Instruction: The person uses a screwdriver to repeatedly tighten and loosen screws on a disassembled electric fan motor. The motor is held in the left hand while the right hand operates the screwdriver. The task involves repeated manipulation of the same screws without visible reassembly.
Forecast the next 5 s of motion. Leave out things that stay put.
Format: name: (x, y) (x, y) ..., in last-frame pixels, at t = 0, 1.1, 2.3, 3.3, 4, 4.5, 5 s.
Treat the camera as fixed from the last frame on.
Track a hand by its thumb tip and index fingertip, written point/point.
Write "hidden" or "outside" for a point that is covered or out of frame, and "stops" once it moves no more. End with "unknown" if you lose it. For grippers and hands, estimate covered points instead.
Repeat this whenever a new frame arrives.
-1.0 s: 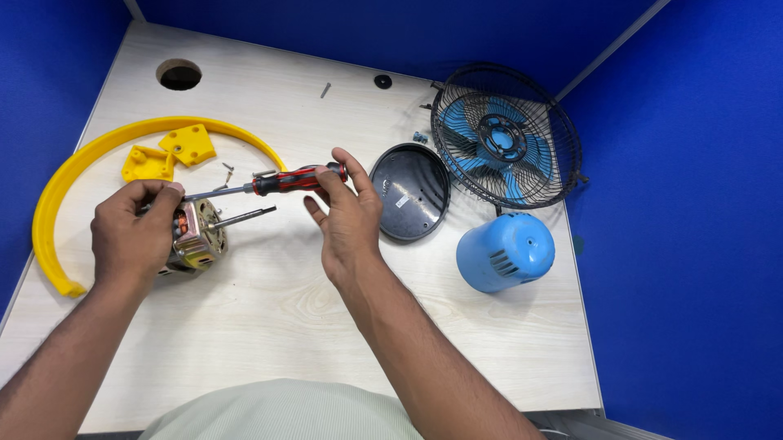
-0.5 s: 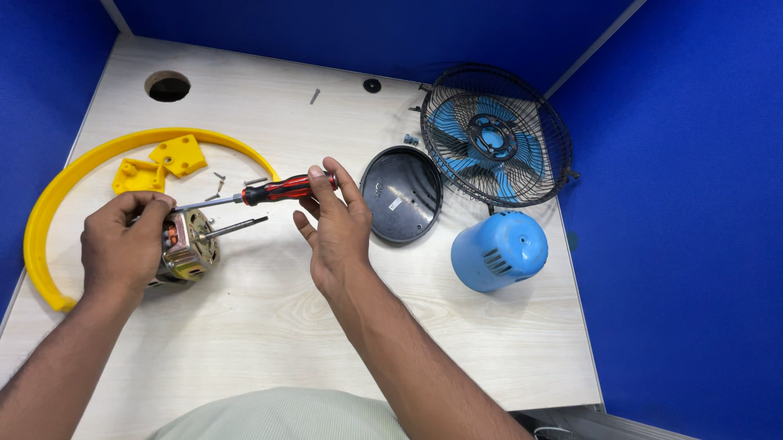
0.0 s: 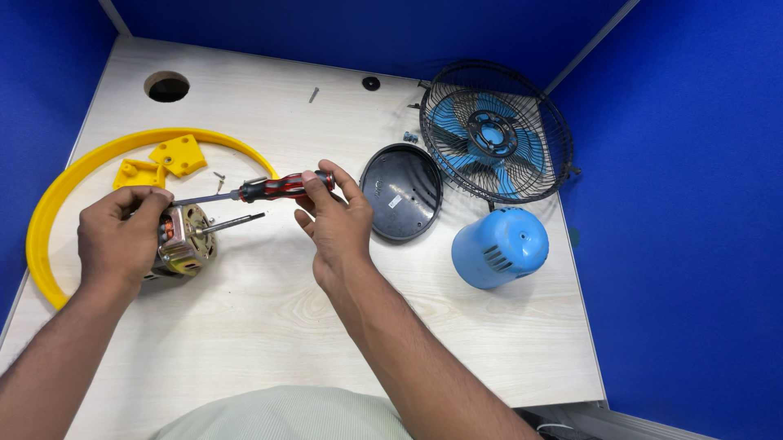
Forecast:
red and black screwdriver: (257, 189) (289, 191) (279, 189) (270, 190) stops
metal fan motor with shaft: (181, 241) (213, 243) (204, 242) (197, 244) stops
left hand: (164, 196)/(166, 200) (197, 200)/(198, 204) (185, 201)/(187, 205) (176, 200)/(179, 204) stops
right hand: (307, 181)/(317, 168) (335, 171)/(347, 165) (325, 173)/(348, 153) (317, 177)/(330, 163) (318, 179)/(331, 157) (318, 172)/(325, 161) (321, 185)/(338, 157)

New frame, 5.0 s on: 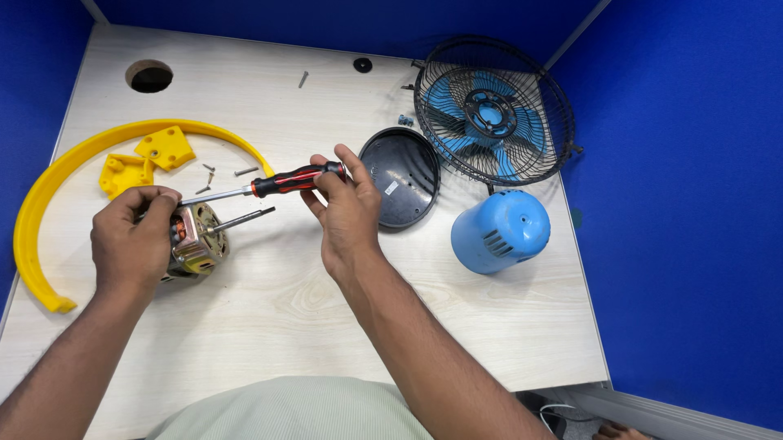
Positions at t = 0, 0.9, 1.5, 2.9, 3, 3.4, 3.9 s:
red and black screwdriver: (269, 185) (258, 177) (256, 174) (254, 175) (254, 175) (256, 178) (255, 186)
metal fan motor with shaft: (193, 240) (188, 236) (189, 235) (181, 237) (181, 238) stops
left hand: (171, 195)/(175, 199) (163, 193)/(170, 196) (162, 193)/(168, 195) (112, 185)/(165, 198) (109, 189)/(165, 199) (107, 201)/(162, 199) (113, 199)/(166, 201)
right hand: (321, 175)/(337, 146) (303, 162)/(324, 137) (300, 147)/(309, 133) (300, 150)/(304, 138) (300, 147)/(302, 140) (301, 157)/(309, 135) (307, 157)/(317, 138)

